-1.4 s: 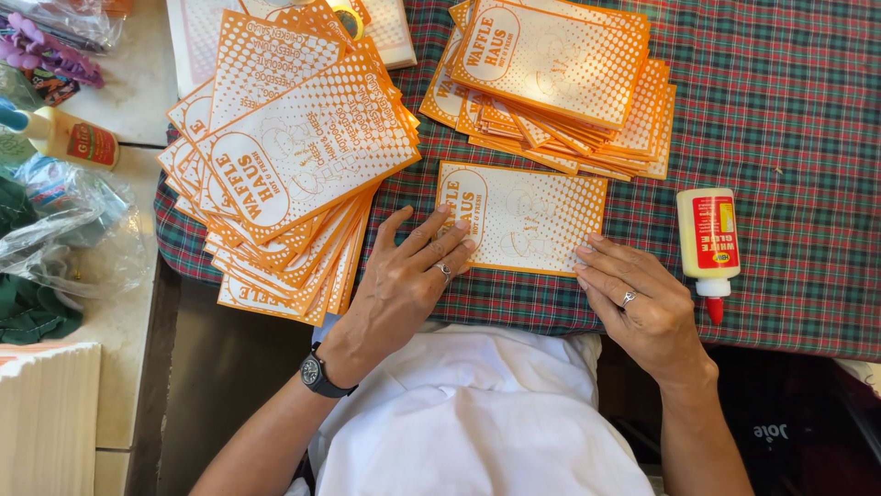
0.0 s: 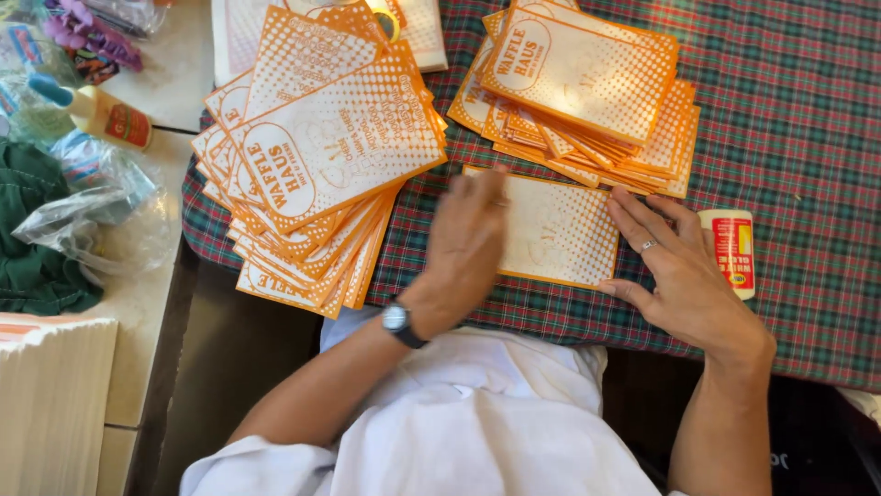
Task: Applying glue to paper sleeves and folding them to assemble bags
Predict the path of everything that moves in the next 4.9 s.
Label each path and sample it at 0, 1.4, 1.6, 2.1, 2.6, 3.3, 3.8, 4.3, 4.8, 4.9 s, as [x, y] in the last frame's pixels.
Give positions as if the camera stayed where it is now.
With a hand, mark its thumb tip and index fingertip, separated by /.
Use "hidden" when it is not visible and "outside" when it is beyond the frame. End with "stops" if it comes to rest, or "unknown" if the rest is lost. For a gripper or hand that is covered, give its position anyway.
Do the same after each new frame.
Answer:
white glue bottle with red nozzle: [730, 259] [728, 259] [724, 264] [778, 272] [718, 259] [702, 288] [716, 256] [733, 312] [678, 301] [640, 293]
orange and white Waffle Haus paper sleeve: [540, 229] [346, 106] stops
orange and white Waffle Haus paper sleeve: [581, 70] [552, 228] [550, 227] [553, 231] [553, 231] [542, 236] [544, 237] [543, 229] [544, 223] [548, 216]
left hand: [496, 209]/[501, 173] [523, 263]/[531, 220] [544, 281]/[556, 245] [551, 246]/[539, 244] [570, 273]/[577, 272] [572, 312]/[579, 223] [568, 324]/[584, 219] [578, 290]/[581, 218] [561, 264]/[580, 219] [573, 241]/[572, 225]
right hand: [600, 289]/[609, 202] [709, 264]/[763, 223] [705, 271]/[747, 233] [773, 280]/[806, 268] [711, 266]/[752, 248] [694, 299]/[725, 280] [707, 262]/[740, 249] [733, 323]/[761, 317] [671, 309]/[703, 301] [630, 306]/[665, 296]

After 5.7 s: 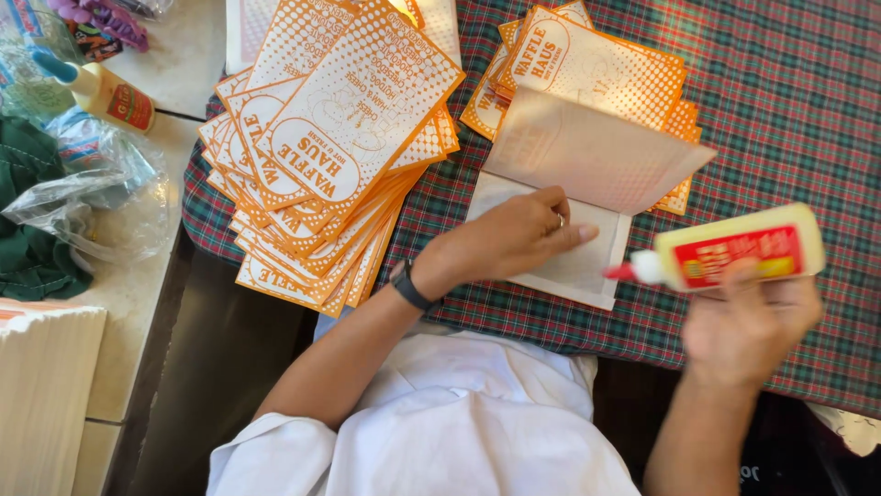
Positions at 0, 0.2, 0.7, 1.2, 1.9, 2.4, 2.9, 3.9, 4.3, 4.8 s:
white glue bottle with red nozzle: [725, 252] [739, 263] [730, 261] [730, 261] [730, 261] [730, 261] [730, 261] [730, 261] [729, 260] [776, 267]
orange and white Waffle Haus paper sleeve: [553, 223] [542, 237] [570, 235] [560, 235] [558, 235] [551, 236] [540, 236] [456, 188] [354, 102] [354, 102]
orange and white Waffle Haus paper sleeve: [595, 72] [595, 72] [595, 72] [595, 72] [595, 72] [595, 72] [595, 72] [577, 201] [558, 241] [553, 241]
left hand: [592, 233]/[559, 246] [591, 277]/[579, 265] [526, 298]/[524, 298] [491, 271]/[505, 265] [497, 266]/[505, 264] [522, 263]/[513, 272] [544, 219]/[540, 201] [377, 178]/[377, 187] [436, 144]/[451, 136] [547, 282]/[543, 276]
right hand: [746, 263]/[773, 221] [744, 242]/[762, 228] [650, 295]/[652, 290] [606, 305]/[608, 297] [614, 301]/[615, 290] [608, 307]/[625, 217] [607, 305]/[621, 215] [629, 252]/[600, 234] [713, 277]/[774, 243] [758, 286]/[785, 275]

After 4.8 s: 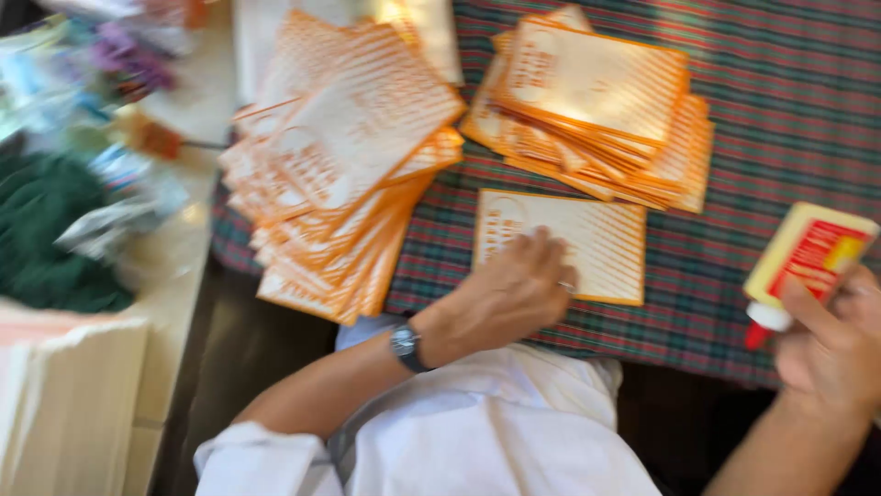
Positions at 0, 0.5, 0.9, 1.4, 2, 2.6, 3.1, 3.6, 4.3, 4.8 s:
white glue bottle with red nozzle: [807, 265] [779, 274] [781, 275] [736, 277] [731, 272] [729, 263] [729, 280] [743, 308] [601, 289] [666, 306]
orange and white Waffle Haus paper sleeve: [560, 247] [547, 248] [556, 244] [562, 240] [557, 247] [558, 249] [558, 251] [556, 246] [560, 228] [552, 232]
left hand: [559, 289]/[554, 283] [564, 279]/[554, 277] [583, 262]/[556, 252] [598, 286]/[625, 277] [602, 312]/[584, 264] [598, 325]/[587, 262] [596, 329]/[588, 260] [600, 291]/[588, 261] [589, 245]/[597, 244] [589, 241]/[593, 246]
right hand: [787, 285]/[818, 272] [792, 272]/[795, 239] [798, 287]/[828, 254] [723, 282]/[769, 279] [722, 280]/[762, 272] [717, 270]/[754, 270] [723, 288]/[757, 276] [734, 320]/[775, 312] [593, 304]/[633, 288] [655, 319]/[706, 309]

